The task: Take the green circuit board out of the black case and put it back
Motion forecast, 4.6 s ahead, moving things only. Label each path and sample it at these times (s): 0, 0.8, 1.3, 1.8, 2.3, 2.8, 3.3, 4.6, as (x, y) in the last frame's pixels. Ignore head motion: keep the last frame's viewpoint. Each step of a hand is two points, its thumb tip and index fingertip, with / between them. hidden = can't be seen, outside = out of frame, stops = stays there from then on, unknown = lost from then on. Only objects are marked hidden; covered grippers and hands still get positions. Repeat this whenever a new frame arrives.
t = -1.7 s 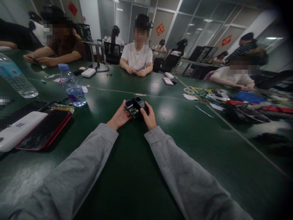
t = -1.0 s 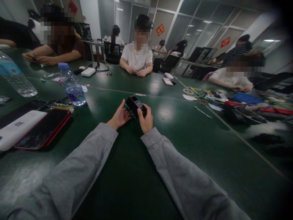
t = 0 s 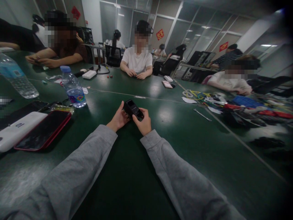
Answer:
left hand: (124, 101)/(129, 109) (124, 101)/(131, 108) (124, 101)/(131, 108) (128, 103)/(131, 107) stops

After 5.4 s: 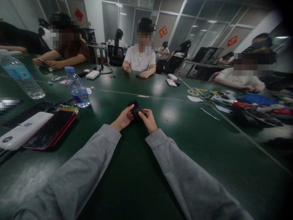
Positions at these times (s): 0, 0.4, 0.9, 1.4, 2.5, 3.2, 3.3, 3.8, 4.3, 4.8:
black case: (136, 111) (137, 111) (136, 113) (135, 112) (144, 106) (143, 108) stops
left hand: (134, 105)/(136, 106) (135, 106)/(137, 107) (135, 105)/(140, 109) (131, 103)/(135, 107) (129, 102)/(137, 107) (130, 102)/(135, 109) stops
right hand: (138, 112)/(142, 111) (139, 113)/(144, 111) (138, 114)/(143, 113) (132, 118)/(137, 108) (143, 111)/(148, 105) (144, 109)/(145, 106) stops

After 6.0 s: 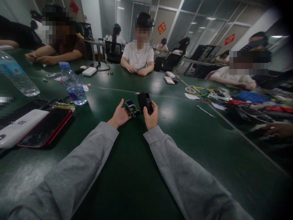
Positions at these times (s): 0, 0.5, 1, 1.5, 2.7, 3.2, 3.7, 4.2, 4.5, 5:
black case: (145, 103) (135, 107) (133, 109) (132, 110) (132, 108) (133, 108) (132, 108) (133, 108) (134, 106) (144, 102)
left hand: (123, 99)/(133, 104) (125, 99)/(132, 106) (125, 99)/(134, 104) (129, 101)/(132, 104) (130, 101)/(132, 104) (131, 101)/(132, 105) (131, 102)/(132, 105) (127, 98)/(132, 105) (122, 97)/(131, 105) (122, 97)/(133, 104)
right hand: (144, 107)/(151, 101) (135, 111)/(139, 102) (133, 114)/(135, 104) (131, 117)/(133, 104) (131, 116)/(135, 105) (130, 116)/(135, 105) (131, 116)/(135, 105) (132, 116)/(136, 104) (133, 114)/(139, 103) (141, 108)/(149, 100)

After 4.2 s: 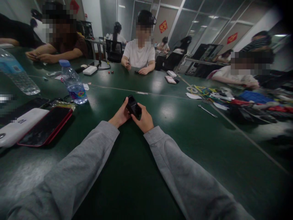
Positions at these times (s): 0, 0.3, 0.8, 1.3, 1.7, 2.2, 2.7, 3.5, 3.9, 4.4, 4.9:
black case: (134, 107) (135, 105) (145, 101) (142, 104) (141, 105) (142, 105) (135, 105) stops
right hand: (132, 115)/(137, 103) (134, 113)/(140, 102) (142, 107)/(151, 99) (139, 109)/(145, 101) (139, 109)/(145, 102) (140, 109)/(146, 103) (135, 111)/(140, 101) (132, 114)/(136, 104) stops

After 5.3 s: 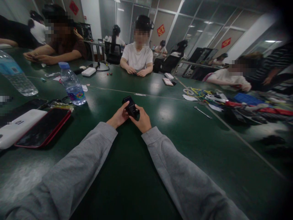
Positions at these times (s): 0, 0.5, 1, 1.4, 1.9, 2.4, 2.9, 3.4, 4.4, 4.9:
black case: (131, 108) (131, 108) (130, 107) (130, 107) (130, 107) (130, 108) (139, 102) (140, 104) (140, 106) (143, 103)
left hand: (129, 102)/(130, 106) (129, 102)/(130, 106) (129, 102)/(131, 106) (129, 102)/(131, 106) (129, 102)/(130, 106) (128, 101)/(131, 105) (122, 98)/(132, 104) (124, 98)/(132, 104) stops
right hand: (130, 116)/(134, 105) (130, 116)/(134, 105) (131, 116)/(132, 106) (131, 116)/(131, 107) (130, 116)/(131, 108) (131, 117)/(131, 108) (138, 111)/(142, 102) (139, 109)/(143, 102) (138, 110)/(142, 105) (141, 108)/(146, 102)

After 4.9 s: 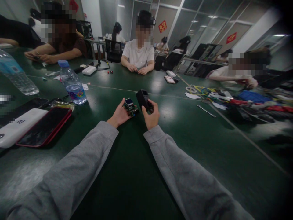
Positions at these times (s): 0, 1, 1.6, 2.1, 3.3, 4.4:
black case: (145, 101) (132, 107) (132, 106) (132, 106) (134, 105) (135, 105)
left hand: (125, 98)/(133, 103) (126, 98)/(133, 103) (128, 98)/(131, 104) (129, 98)/(132, 102) (136, 107)/(133, 100) (135, 107)/(134, 100)
right hand: (142, 107)/(148, 101) (132, 115)/(134, 107) (133, 114)/(134, 107) (134, 114)/(134, 107) (137, 114)/(138, 106) (135, 114)/(142, 101)

